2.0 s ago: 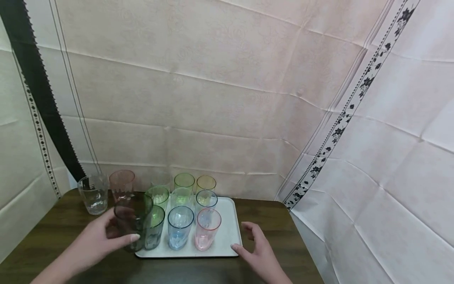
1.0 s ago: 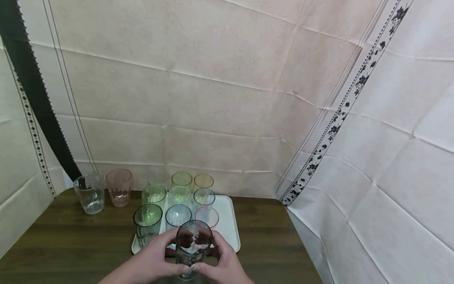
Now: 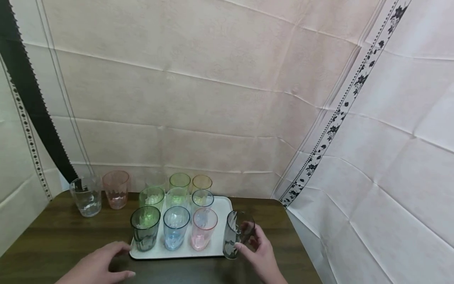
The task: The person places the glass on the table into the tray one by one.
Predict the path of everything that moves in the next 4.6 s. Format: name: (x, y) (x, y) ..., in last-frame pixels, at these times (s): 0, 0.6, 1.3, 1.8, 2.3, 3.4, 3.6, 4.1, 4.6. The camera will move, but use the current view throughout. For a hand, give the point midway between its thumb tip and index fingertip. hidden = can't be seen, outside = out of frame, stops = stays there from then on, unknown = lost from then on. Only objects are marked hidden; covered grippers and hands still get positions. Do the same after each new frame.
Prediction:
dark gray glass: (237, 234) (233, 204) (223, 193) stops
left hand: (133, 262) (114, 250) (112, 246) (110, 249) (108, 249) (76, 217) (71, 205) (80, 194) (82, 194)
right hand: (237, 232) (233, 204) (223, 192) (221, 192) (220, 192) (235, 225) (235, 232) (233, 241) (234, 242)

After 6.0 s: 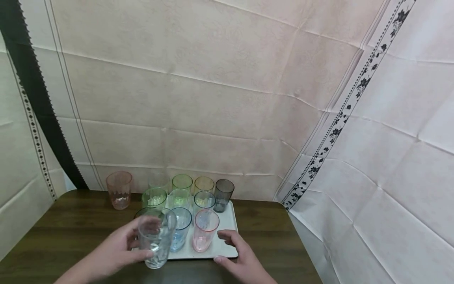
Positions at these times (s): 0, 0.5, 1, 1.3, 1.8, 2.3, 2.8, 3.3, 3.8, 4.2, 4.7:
clear colorless glass: (157, 239) (192, 251) (197, 252) (203, 254) (237, 237) (236, 217) (229, 208) stops
left hand: (155, 235) (190, 248) (194, 251) (185, 255) (140, 262) (120, 252) (116, 252) (115, 252) (114, 249) (107, 215) (110, 184)
right hand: (215, 245) (198, 249) (197, 249) (204, 250) (236, 234) (236, 214) (229, 206) (226, 208) (226, 208) (231, 217) (236, 235)

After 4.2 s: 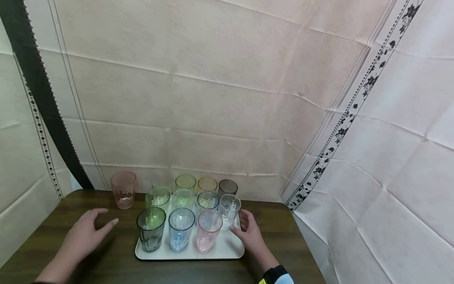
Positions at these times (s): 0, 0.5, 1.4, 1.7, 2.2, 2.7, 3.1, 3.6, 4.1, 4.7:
pink glass: (123, 190) (124, 190) (122, 191) (117, 191) (134, 207) (169, 227) (193, 239) (198, 241) (219, 247) (240, 236)
left hand: (111, 214) (114, 183) (114, 181) (112, 180) (131, 194) (165, 213) (190, 224) (197, 229) (166, 223) (123, 227)
right hand: (234, 217) (240, 237) (242, 240) (243, 238) (239, 236) (222, 232) (205, 229) (205, 230) (225, 236) (245, 228)

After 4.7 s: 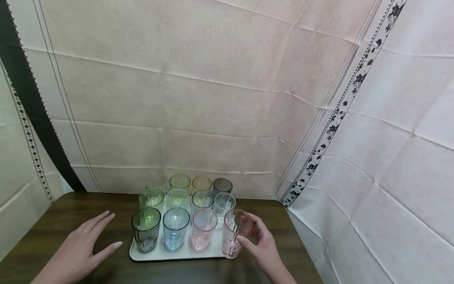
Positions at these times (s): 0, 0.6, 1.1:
left hand: (117, 229) (108, 236) (105, 237)
right hand: (239, 226) (234, 225) (230, 227)

